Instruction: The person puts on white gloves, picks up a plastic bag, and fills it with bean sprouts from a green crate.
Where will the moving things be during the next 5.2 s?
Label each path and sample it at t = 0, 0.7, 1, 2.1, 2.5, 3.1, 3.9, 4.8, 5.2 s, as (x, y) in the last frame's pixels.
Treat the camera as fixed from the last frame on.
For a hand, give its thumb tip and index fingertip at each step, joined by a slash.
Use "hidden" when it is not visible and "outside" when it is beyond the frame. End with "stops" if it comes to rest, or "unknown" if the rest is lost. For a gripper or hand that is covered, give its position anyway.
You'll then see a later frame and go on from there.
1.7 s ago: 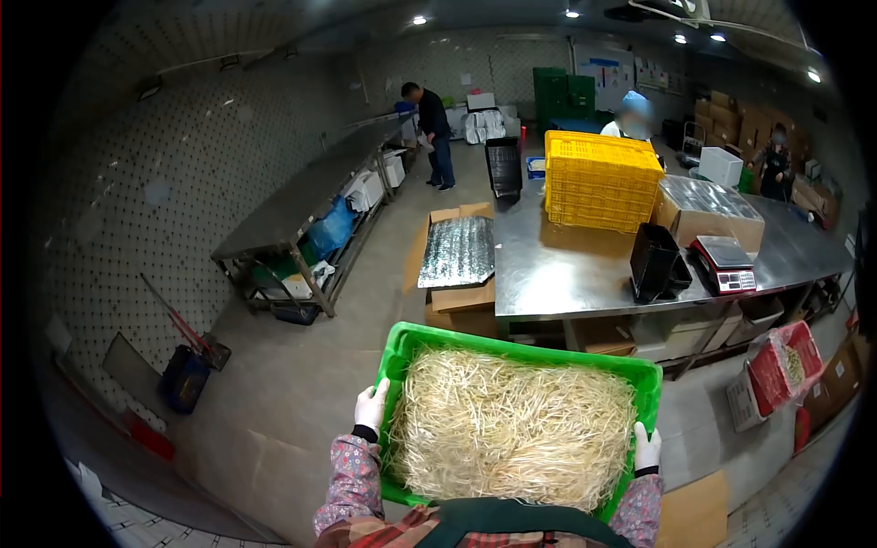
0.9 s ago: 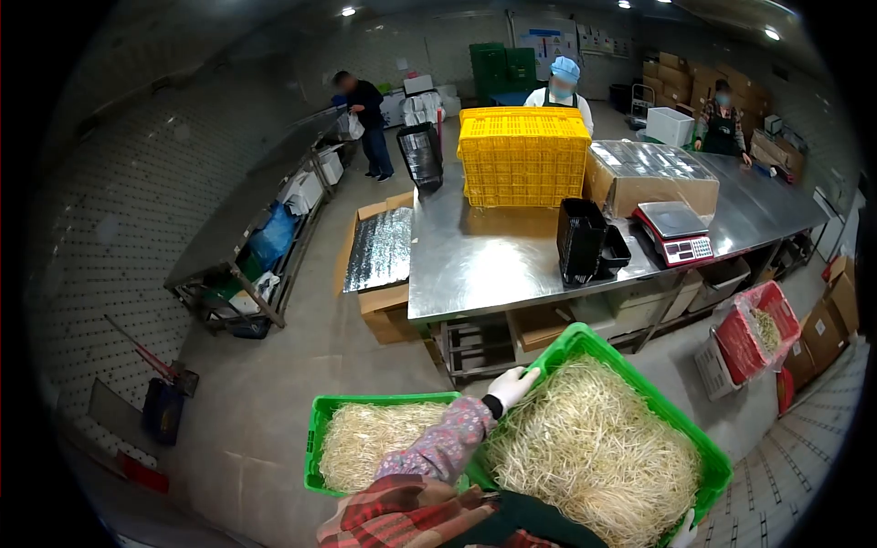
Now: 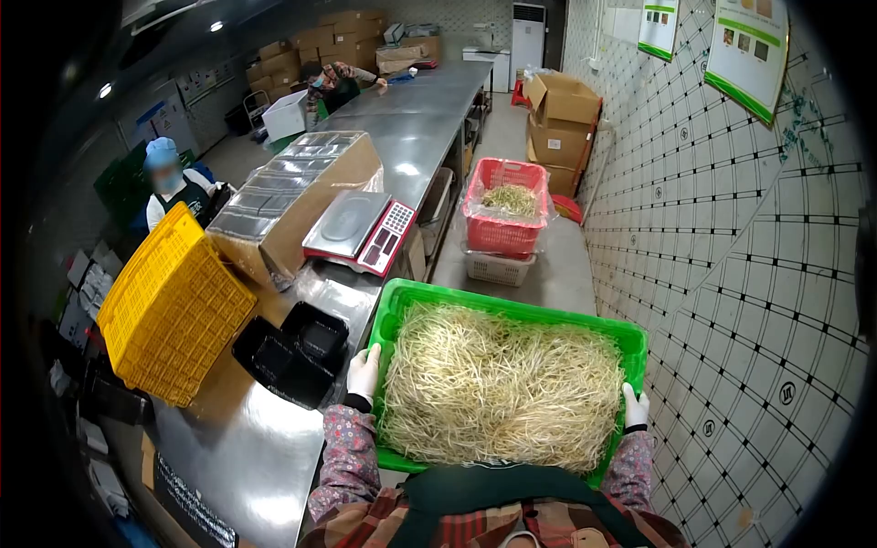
green crate of bean sprouts: (504, 386) (510, 259) (511, 204) (503, 152) (654, 171) stops
left hand: (375, 345)/(376, 349) (421, 226)/(420, 235) (433, 181)/(431, 191) (447, 141)/(439, 147) (523, 123)/(519, 115) (551, 142)/(545, 146) (518, 119)/(516, 123) unknown
right hand: (627, 384)/(628, 384) (606, 271)/(608, 274) (589, 214)/(593, 220) (551, 151)/(561, 161) (585, 162)/(584, 171) (573, 129)/(572, 131) (544, 73)/(543, 70) unknown

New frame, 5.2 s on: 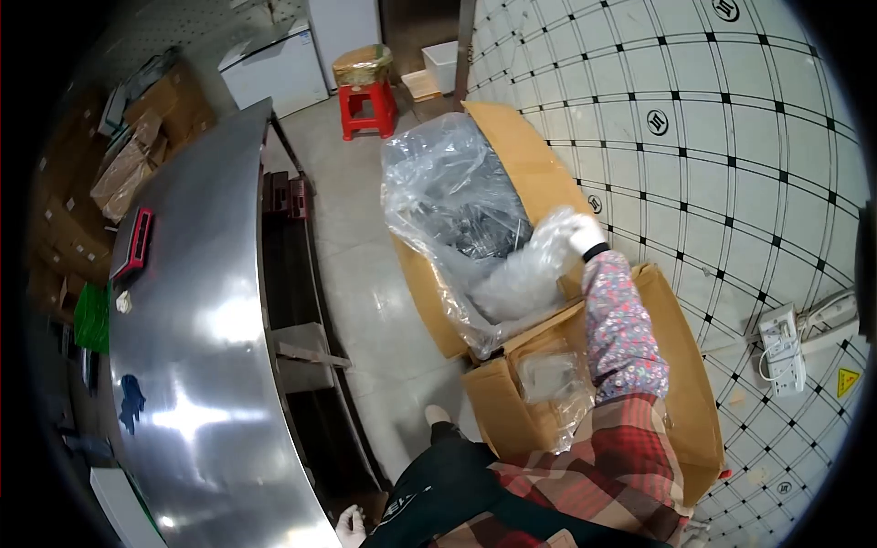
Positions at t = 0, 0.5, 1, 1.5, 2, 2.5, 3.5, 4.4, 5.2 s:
clear plastic bag: (528, 271) (642, 206) (727, 339) (691, 406) (729, 437) (785, 423) (799, 387) (790, 416) (772, 434)
left hand: (353, 511)/(353, 506) (402, 300)/(405, 290) (580, 184)/(586, 185) (681, 352)/(673, 349) (670, 403)/(669, 397) (783, 380)/(781, 381) (806, 360)/(809, 355) (786, 407)/(785, 411) (768, 426)/(766, 424)
right hand: (557, 233)/(557, 230) (717, 253)/(713, 242) (728, 406)/(726, 399) (696, 394)/(696, 390) (739, 452)/(741, 450) (788, 465)/(787, 467) (798, 426)/(797, 428) (797, 397)/(797, 401) (783, 439)/(782, 440)

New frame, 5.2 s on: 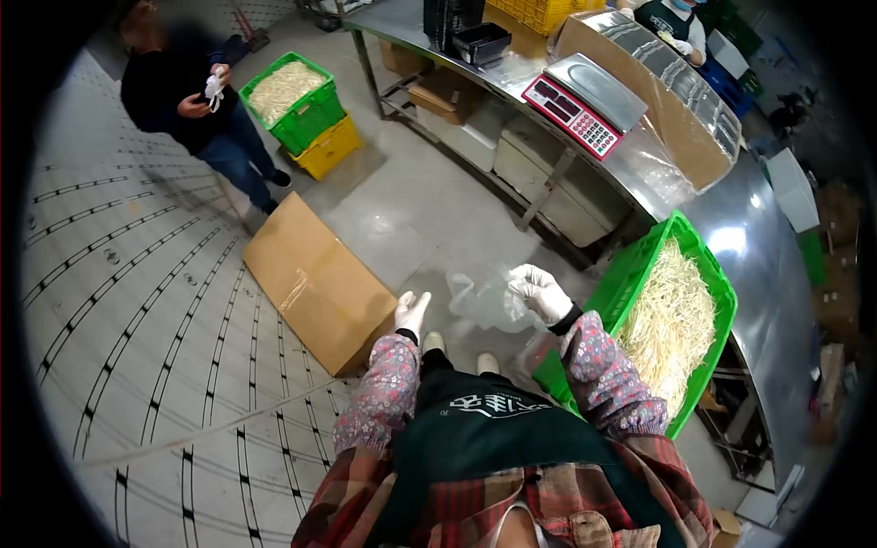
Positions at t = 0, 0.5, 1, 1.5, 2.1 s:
clear plastic bag: (482, 297) (512, 279) (321, 101) (334, 302) (280, 263)
left hand: (429, 295)/(412, 292) (443, 277)/(442, 279) (266, 195)/(262, 184) (254, 308)/(262, 305) (222, 312)/(216, 299)
right hand: (514, 283)/(513, 279) (594, 278)/(601, 267) (462, 188)/(456, 162) (392, 224)/(391, 207) (358, 206)/(364, 181)

